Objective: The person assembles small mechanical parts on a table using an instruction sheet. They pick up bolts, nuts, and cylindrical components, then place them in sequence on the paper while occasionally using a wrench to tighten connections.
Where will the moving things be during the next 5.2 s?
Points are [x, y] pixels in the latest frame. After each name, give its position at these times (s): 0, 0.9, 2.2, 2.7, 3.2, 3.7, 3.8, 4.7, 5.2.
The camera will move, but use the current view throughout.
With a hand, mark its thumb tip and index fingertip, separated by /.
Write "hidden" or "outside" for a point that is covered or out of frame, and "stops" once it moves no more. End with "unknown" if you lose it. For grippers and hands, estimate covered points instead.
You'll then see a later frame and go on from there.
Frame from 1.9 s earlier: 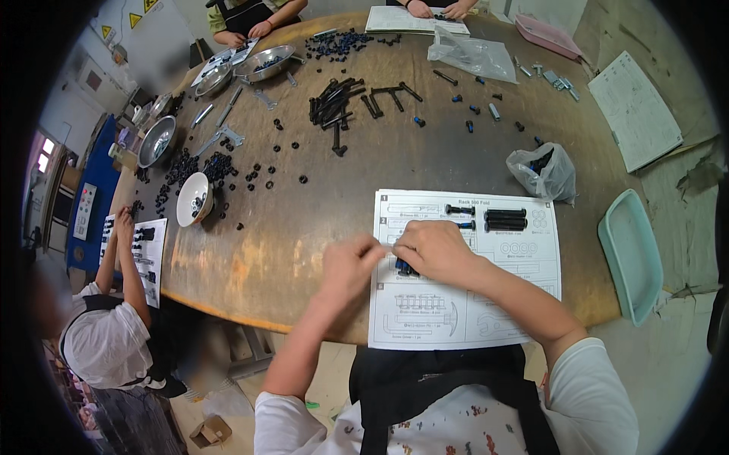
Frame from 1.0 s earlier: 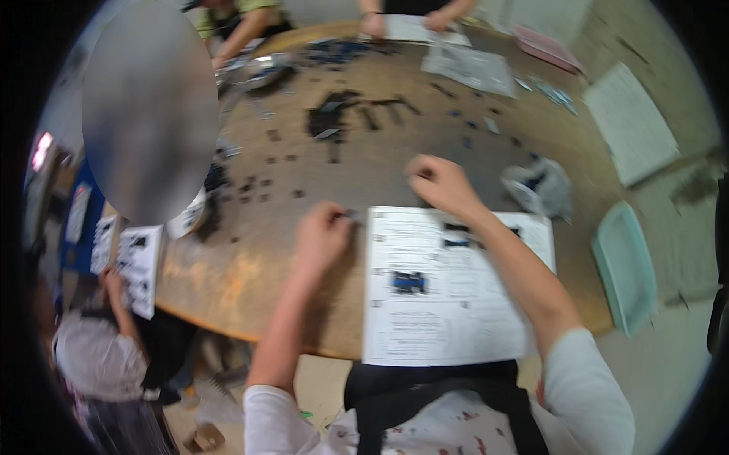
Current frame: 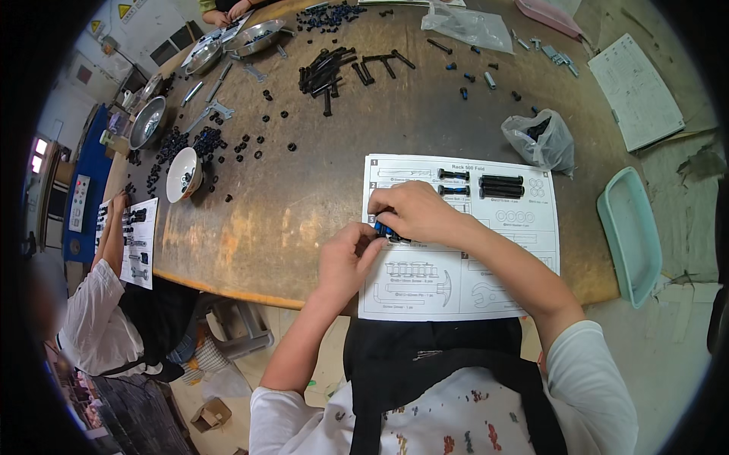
short black bolt with blue tip: [451, 66] [451, 66] [451, 66] [455, 69] [532, 196] [528, 269] [520, 271] hidden hidden
short black bolt with blue tip: [469, 77] [469, 77] [478, 69] [496, 65] [578, 176] [570, 251] [558, 252] [541, 263] hidden
short black bolt: [492, 65] [492, 65] hidden hidden hidden [575, 258] hidden hidden hidden
left hand: [384, 244]/[376, 233] [395, 245]/[393, 216] [457, 98]/[462, 93] [453, 76]/[445, 72] [516, 204]/[525, 195] [521, 283]/[517, 265] [515, 283]/[507, 265] [522, 283]/[511, 265] [524, 279]/[536, 238]
right hand: [386, 217]/[379, 212] [418, 246]/[418, 221] [481, 77]/[481, 71] [497, 66]/[496, 61] [569, 189]/[566, 176] [556, 258]/[554, 248] [545, 260]/[542, 249] [532, 257]/[526, 247] [540, 279]/[541, 257]

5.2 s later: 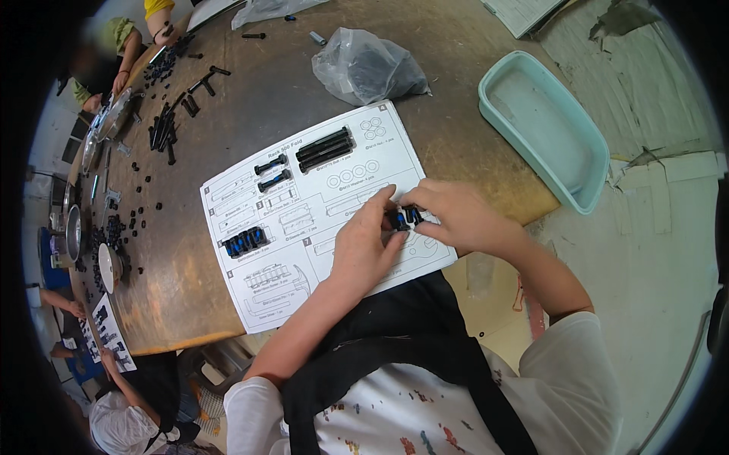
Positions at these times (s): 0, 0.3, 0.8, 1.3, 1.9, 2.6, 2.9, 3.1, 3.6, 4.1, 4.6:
bunch of silver cylindrical spacers: outside outside outside outside outside outside outside [335, 16] [364, 18] [377, 22] [377, 22]
handful of silver cylindrical spacers: hidden hidden hidden hidden hidden hidden hidden hidden hidden [439, 29] [341, 187]
left hand: [402, 236]/[391, 187] [405, 234]/[389, 189] [406, 229]/[400, 192] [297, 214]/[287, 188] [182, 250]/[195, 261] [190, 262]/[195, 269] [194, 251]/[197, 258] [196, 247]/[199, 254] [193, 242]/[199, 252] [194, 239]/[201, 248] [188, 235]/[199, 240]
right hand: [420, 230]/[409, 206] [421, 229]/[407, 203] [423, 225]/[413, 202] [422, 81]/[421, 67] outside outside [345, 14]/[349, 3] [342, 36]/[339, 21] [372, 38]/[374, 28] [430, 11]/[428, 13] [334, 195]/[323, 181]

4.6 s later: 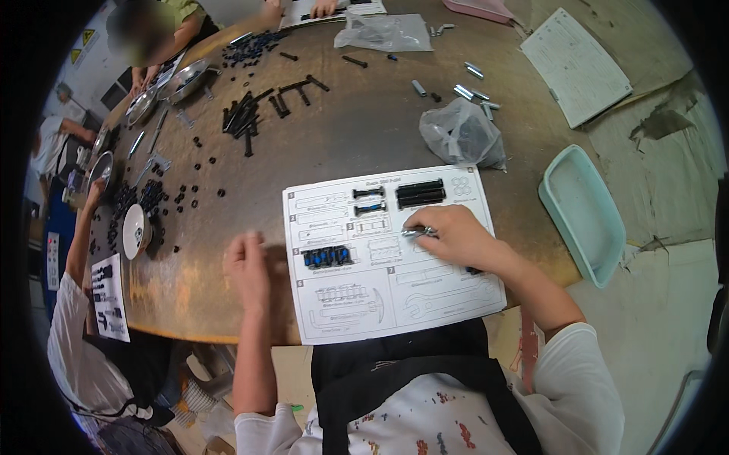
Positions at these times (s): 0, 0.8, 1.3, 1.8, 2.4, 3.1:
handful of silver cylindrical spacers: [419, 232] [382, 247] [394, 248] [424, 249] [420, 248] [380, 254]
silver cylindrical spacer: hidden hidden hidden [489, 112] [468, 197] [447, 247]
left hand: [256, 235]/[264, 243] [357, 251]/[370, 236] [395, 258]/[398, 238] [425, 260]/[423, 242] [419, 255]/[418, 244] [323, 240]/[319, 228]
right hand: [419, 239]/[411, 224] [404, 266]/[385, 246] [447, 239]/[438, 227] [492, 122]/[492, 122] [484, 202]/[478, 188] [486, 108]/[477, 91]

